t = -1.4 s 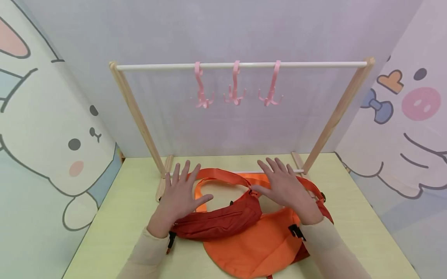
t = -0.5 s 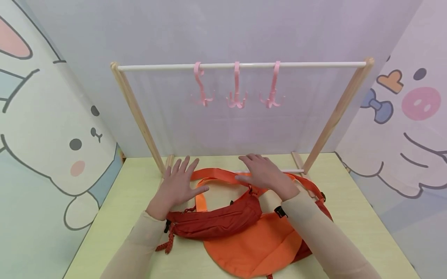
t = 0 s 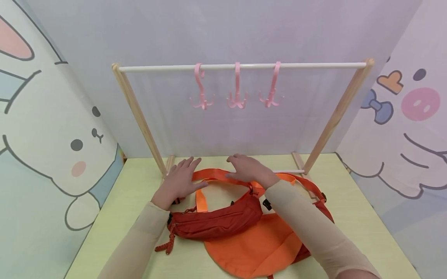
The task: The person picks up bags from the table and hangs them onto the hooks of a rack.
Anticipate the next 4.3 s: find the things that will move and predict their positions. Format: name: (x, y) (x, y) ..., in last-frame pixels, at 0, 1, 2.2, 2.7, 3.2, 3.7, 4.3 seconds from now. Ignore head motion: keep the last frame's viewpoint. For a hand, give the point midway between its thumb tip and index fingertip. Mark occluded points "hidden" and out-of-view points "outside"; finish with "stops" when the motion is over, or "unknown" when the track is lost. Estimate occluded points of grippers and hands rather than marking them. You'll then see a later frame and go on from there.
left hand: (203, 173) (201, 175) (210, 170) (206, 169) (200, 164) (195, 163) (190, 160)
right hand: (226, 171) (222, 179) (222, 170) (221, 165) (220, 168) (222, 161) (225, 156)

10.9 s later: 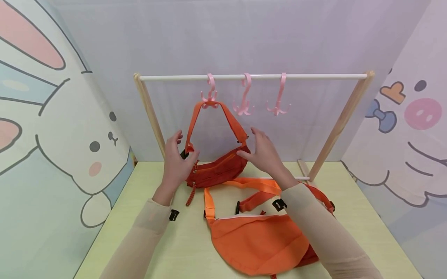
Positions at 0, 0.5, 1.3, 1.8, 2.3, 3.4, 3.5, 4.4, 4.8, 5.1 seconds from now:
left hand: (189, 141) (196, 152) (220, 174) (225, 180) (227, 183) (252, 191) (252, 189) (236, 167) (229, 163) (228, 160)
right hand: (245, 140) (254, 152) (259, 175) (260, 183) (259, 188) (253, 192) (252, 190) (257, 168) (252, 161) (253, 158)

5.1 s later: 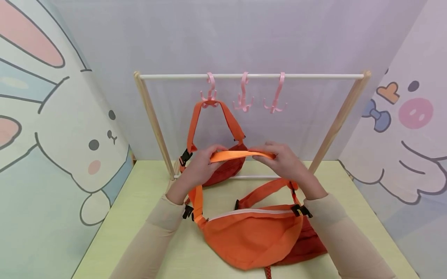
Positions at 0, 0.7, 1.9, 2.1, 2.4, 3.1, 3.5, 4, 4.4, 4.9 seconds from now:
bright orange waist bag: (253, 237) (244, 213) (241, 179) (242, 178) (243, 176) (243, 177) (241, 178) (239, 178) stops
left hand: (227, 158) (225, 139) (222, 96) (223, 98) (224, 100) (223, 111) (225, 120) (223, 127) (222, 132) (218, 135)
right hand: (252, 157) (258, 136) (258, 100) (258, 101) (259, 103) (257, 111) (257, 113) (255, 119) (255, 121) (258, 122)

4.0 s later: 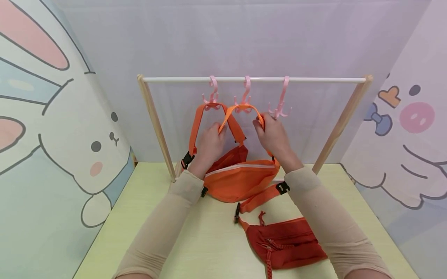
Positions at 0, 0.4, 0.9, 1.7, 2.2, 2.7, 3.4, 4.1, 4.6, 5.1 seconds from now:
dark red waist bag with braided pulls: (291, 242) (291, 242) (291, 242) (291, 242) (291, 242) (291, 242) (291, 242) (287, 236) (287, 235) (285, 232)
left hand: (225, 130) (224, 134) (220, 137) (221, 143) (218, 154) (225, 169) (239, 188) (238, 194) (240, 194) (244, 194)
right hand: (257, 122) (257, 123) (260, 125) (268, 138) (275, 150) (281, 163) (288, 177) (294, 185) (292, 186) (291, 179)

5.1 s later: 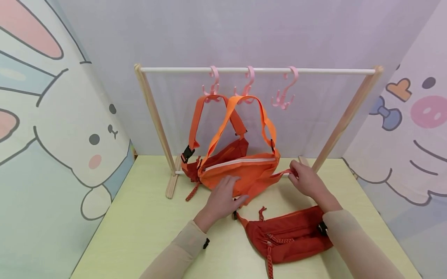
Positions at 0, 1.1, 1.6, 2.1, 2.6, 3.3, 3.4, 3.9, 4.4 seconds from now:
dark red waist bag with braided pulls: (289, 234) (277, 234) (273, 231) (268, 229) (263, 210) (273, 191) (273, 187) (278, 172) (278, 165)
left hand: (245, 189) (257, 188) (249, 185) (253, 179) (253, 158) (260, 128) (261, 123) (264, 99) (268, 93)
right hand: (293, 175) (278, 166) (285, 162) (288, 156) (283, 155) (294, 129) (296, 123) (299, 98) (298, 96)

